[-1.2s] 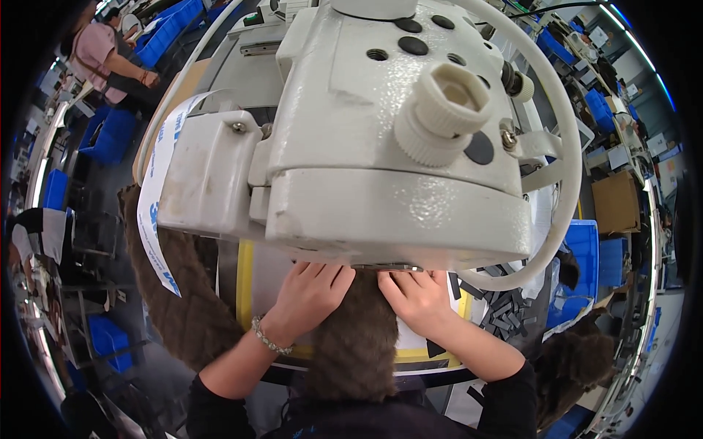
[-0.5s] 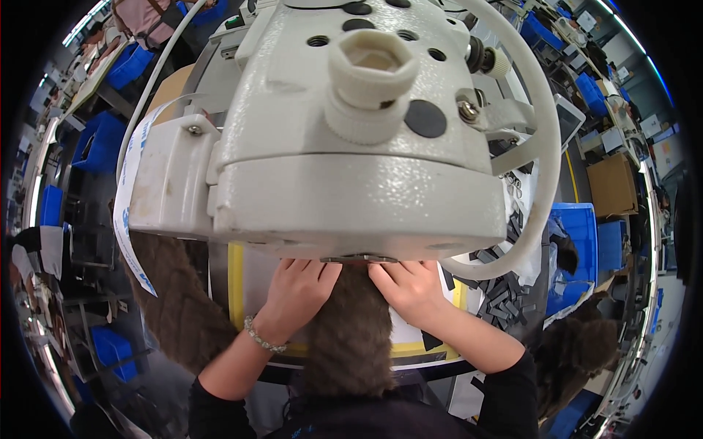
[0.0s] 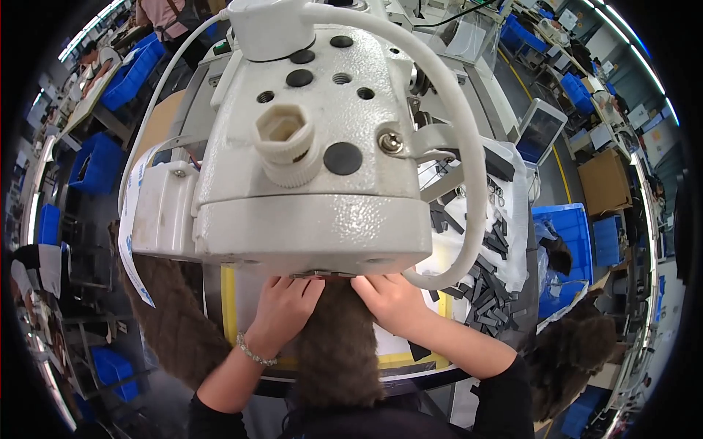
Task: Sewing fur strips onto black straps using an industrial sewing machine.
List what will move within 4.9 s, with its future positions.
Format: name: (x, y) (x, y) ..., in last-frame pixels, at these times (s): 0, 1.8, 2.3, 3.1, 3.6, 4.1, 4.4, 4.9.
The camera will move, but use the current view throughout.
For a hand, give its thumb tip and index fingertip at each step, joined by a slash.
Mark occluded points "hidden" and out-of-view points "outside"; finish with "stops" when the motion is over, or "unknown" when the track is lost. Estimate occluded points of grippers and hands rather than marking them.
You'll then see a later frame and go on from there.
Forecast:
small black strap tab: hidden (351, 370) (318, 334) (312, 329) (336, 322) (337, 317) (341, 319) (339, 312)
metal D-ring: hidden hidden (462, 185) (375, 320) (349, 292) (358, 299) (349, 301) (341, 301)
left hand: (312, 287)/(317, 279) (341, 373)/(349, 368) (341, 330)/(349, 324) (330, 322)/(333, 315) (329, 331)/(322, 331) (333, 331)/(317, 331) (334, 337)/(323, 335) (331, 323)/(325, 326)
right hand: (365, 290)/(359, 283) (355, 357)/(352, 354) (465, 189)/(469, 180) (374, 322)/(374, 315) (351, 295)/(345, 290) (352, 303)/(333, 278) (344, 308)/(322, 295) (337, 320)/(321, 320)

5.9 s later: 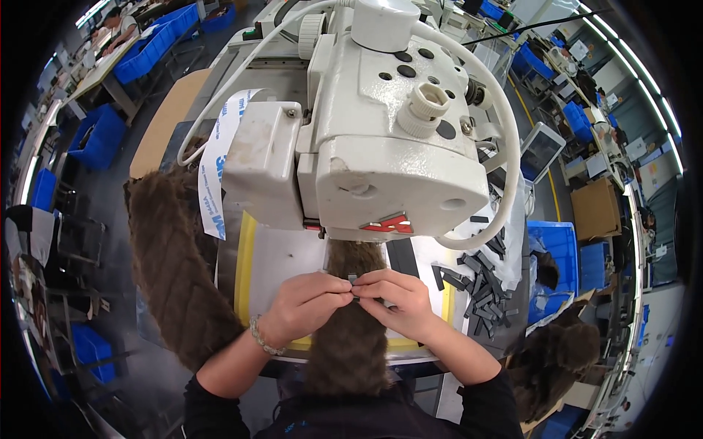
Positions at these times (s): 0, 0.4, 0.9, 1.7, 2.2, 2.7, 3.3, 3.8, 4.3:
small black strap tab: (353, 279) (368, 254) (363, 248) hidden hidden hidden hidden hidden hidden
metal D-ring: (365, 269) (367, 265) (362, 254) (369, 252) (367, 246) (361, 248) stops
left hand: (347, 298)/(344, 298) (347, 290)/(349, 289) (343, 283)/(346, 279) (352, 267)/(357, 242) (350, 268)/(355, 243) (349, 271)/(351, 243) (350, 267)/(355, 238) stops
right hand: (358, 297)/(357, 290) (371, 272)/(373, 265) (366, 257)/(367, 250) (374, 257)/(377, 253) (373, 246)/(376, 243) (366, 250)/(367, 244) (366, 253)/(361, 249) (369, 253)/(365, 244) (370, 251)/(365, 244)

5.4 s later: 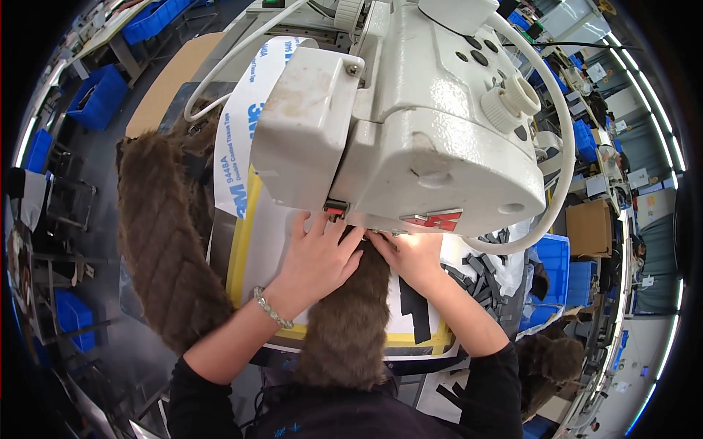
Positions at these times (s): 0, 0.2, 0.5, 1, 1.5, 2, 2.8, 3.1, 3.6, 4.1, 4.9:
brown fur strip: (349, 313) (349, 312) (349, 312) (348, 313) (349, 315) (349, 312) (348, 312) (349, 314) (348, 310) (373, 332) (374, 339)
metal D-ring: (366, 237) (366, 237) (365, 237) (364, 238) hidden hidden (367, 235) (369, 232) (364, 232) (369, 259) (377, 308)
left hand: (354, 252)/(359, 224) (354, 252)/(359, 222) (347, 254)/(359, 228) (344, 257)/(355, 232) (341, 258)/(354, 234) (336, 255)/(351, 230) (335, 259)/(350, 231) (338, 258)/(353, 229) (353, 272)/(353, 257) (362, 290)/(355, 278) (368, 321)/(371, 262)
right hand: (374, 233)/(375, 225) (374, 231)/(376, 222) (377, 237)/(370, 228) (377, 239)/(371, 226) (376, 238)/(372, 232) (372, 230)/(376, 229) (375, 245)/(381, 245) (368, 301)/(362, 291) (382, 300)/(392, 259) (376, 327)/(375, 304) (373, 317)/(387, 297)

